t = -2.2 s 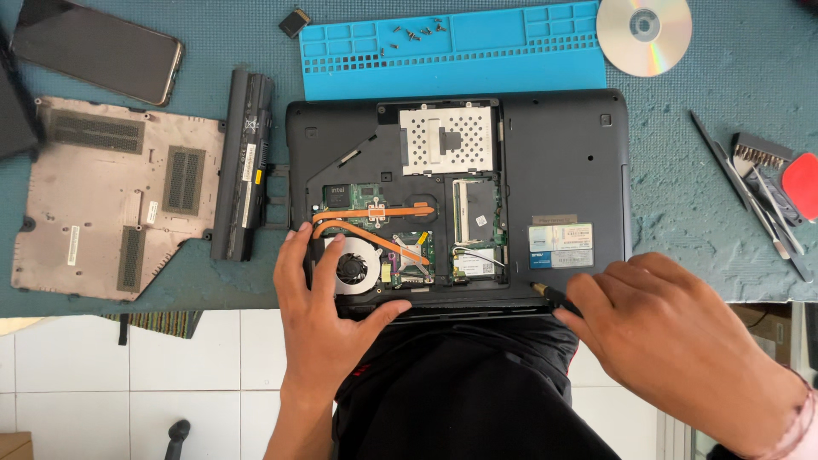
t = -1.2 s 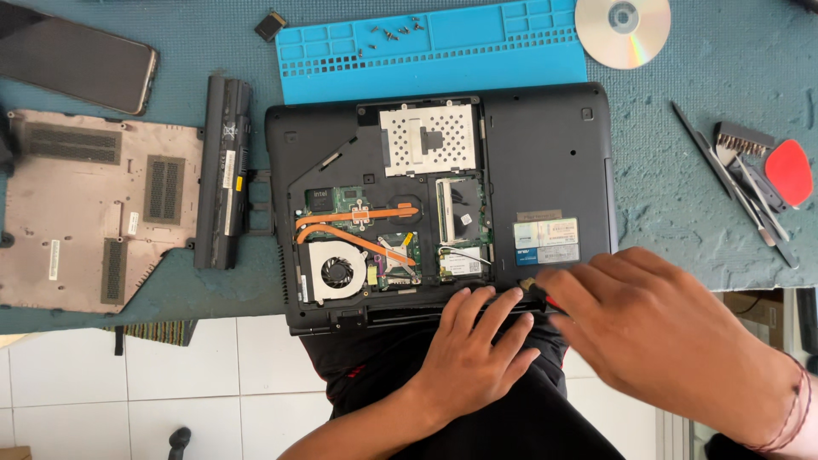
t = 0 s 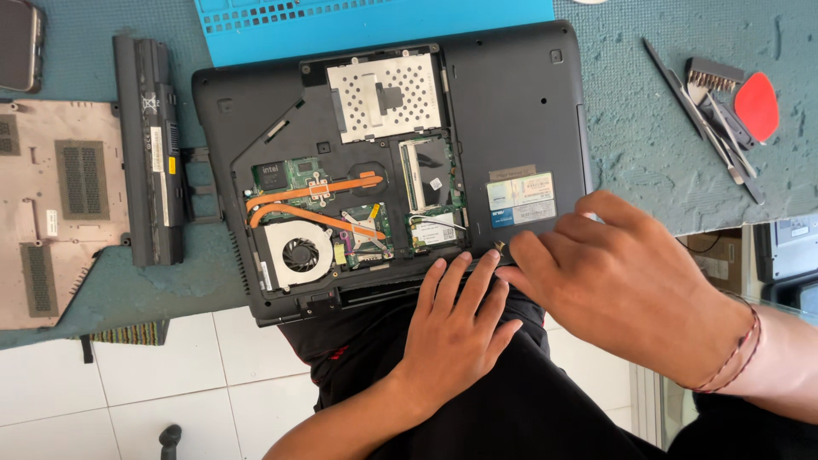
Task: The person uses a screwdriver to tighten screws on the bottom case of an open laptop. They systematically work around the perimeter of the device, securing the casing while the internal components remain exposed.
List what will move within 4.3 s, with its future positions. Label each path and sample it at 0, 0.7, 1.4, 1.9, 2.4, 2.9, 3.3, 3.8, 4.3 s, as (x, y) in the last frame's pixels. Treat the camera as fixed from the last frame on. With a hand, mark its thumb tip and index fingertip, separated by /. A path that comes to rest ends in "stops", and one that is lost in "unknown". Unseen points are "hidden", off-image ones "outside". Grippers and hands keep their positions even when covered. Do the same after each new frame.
black and red screwdriver with brass tip: (511, 254) (516, 254) (507, 247) (522, 248) (567, 249) (525, 244) (518, 250) (516, 252) (511, 251)
right hand: (498, 265)/(560, 273) (510, 272)/(564, 261) (538, 252)/(528, 259) (507, 267)/(576, 274) (555, 246)/(626, 258) (509, 245)/(581, 267) (545, 265)/(551, 275) (552, 258)/(550, 267) (498, 271)/(556, 273)

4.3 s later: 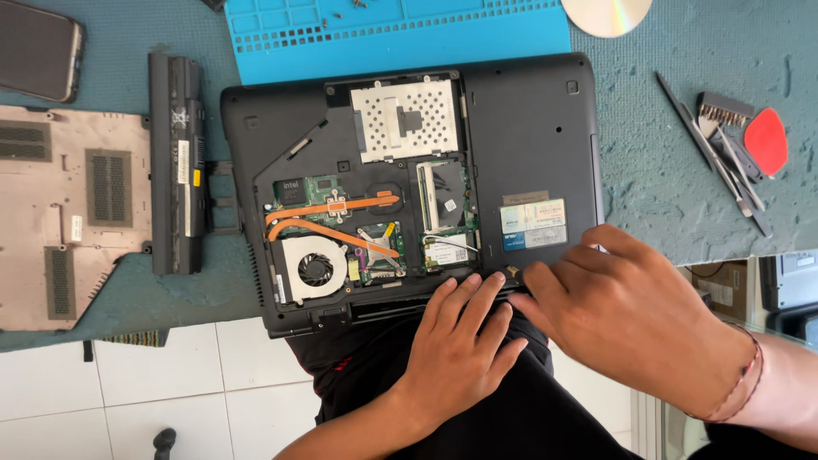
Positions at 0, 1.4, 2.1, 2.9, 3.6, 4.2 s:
black and red screwdriver with brass tip: (521, 277) (536, 156) (508, 148) (491, 135) (476, 138) (489, 141)
left hand: (526, 337)/(504, 310) (320, 292)/(271, 239) (318, 292)/(275, 243) stops
right hand: (509, 297)/(566, 302) (547, 157)/(553, 149) (520, 146)/(527, 134) (483, 132)/(488, 130) (515, 126)/(487, 132) (507, 145)/(497, 127)

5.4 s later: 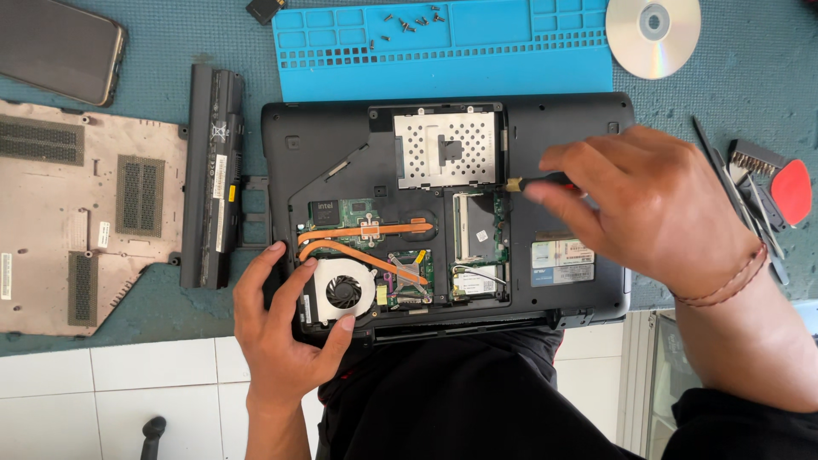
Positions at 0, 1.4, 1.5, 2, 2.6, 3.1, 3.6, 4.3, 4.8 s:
black and red screwdriver with brass tip: (544, 181) (543, 188) (537, 190) (549, 182) (577, 171) (544, 228) (548, 222) (517, 54) (494, 73)
left hand: (345, 310)/(311, 265) (344, 312)/(312, 267) (344, 312)/(312, 267) (344, 313)/(312, 267) (382, 308)/(362, 287) (474, 287)/(472, 279) (469, 266)/(465, 260) (451, 119)/(477, 86) (447, 132)/(478, 96)
right hand: (531, 191)/(556, 168) (549, 185)/(546, 182) (540, 192)/(536, 180) (535, 192)/(554, 161) (593, 145)/(599, 146) (559, 208)/(561, 203) (544, 218)/(559, 196) (505, 59)/(525, 24) (480, 76)/(490, 56)

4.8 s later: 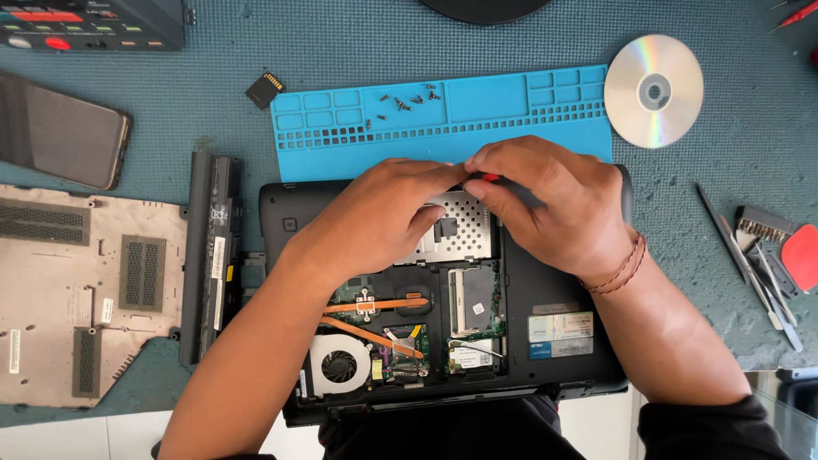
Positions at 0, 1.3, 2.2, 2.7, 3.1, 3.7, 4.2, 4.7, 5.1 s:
left hand: (442, 215)/(472, 182) (438, 209)/(459, 153) (435, 208)/(455, 155) (435, 210)/(457, 157) (436, 208)/(459, 159) (433, 211)/(451, 177) (433, 209)/(448, 181) (433, 208)/(449, 180) (436, 207)/(435, 186)
right hand: (472, 177)/(481, 162) (463, 171)/(531, 165) (482, 190)/(531, 163) (466, 175)/(548, 181) (490, 206)/(515, 142) (490, 212)/(505, 148) (470, 180)/(543, 170) (474, 200)/(509, 130) (484, 203)/(500, 141)

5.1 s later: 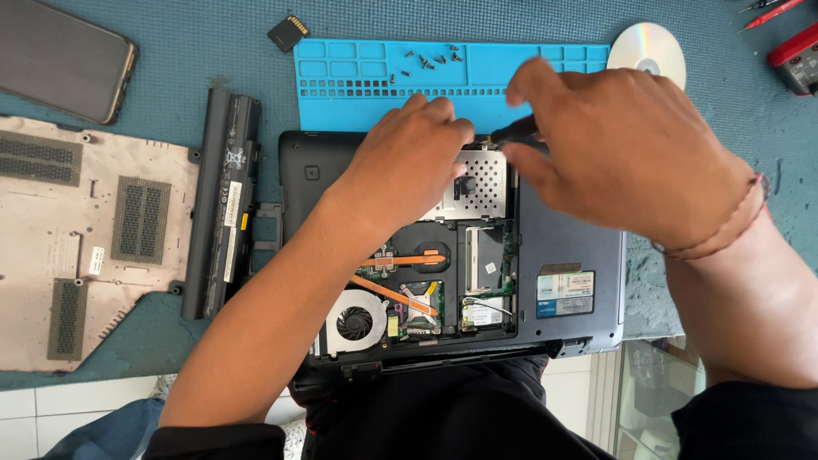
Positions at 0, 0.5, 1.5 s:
left hand: (455, 168)/(455, 148) (458, 163)/(456, 139) (441, 184)/(384, 118)
right hand: (515, 155)/(533, 96) (524, 142)/(540, 112) (509, 139)/(559, 119)

